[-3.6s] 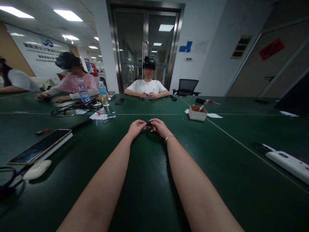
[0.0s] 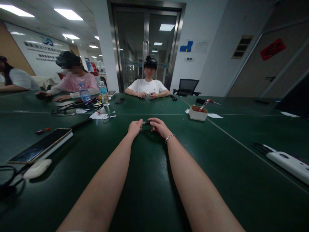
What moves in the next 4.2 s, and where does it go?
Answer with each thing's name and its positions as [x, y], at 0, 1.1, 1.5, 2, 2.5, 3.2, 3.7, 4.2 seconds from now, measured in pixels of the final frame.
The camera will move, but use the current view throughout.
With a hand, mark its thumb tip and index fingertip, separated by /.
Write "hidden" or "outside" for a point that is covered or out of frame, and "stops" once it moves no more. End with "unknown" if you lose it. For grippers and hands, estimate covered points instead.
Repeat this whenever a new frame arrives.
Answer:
left hand: [142, 120]/[142, 127] [146, 124]/[144, 122] stops

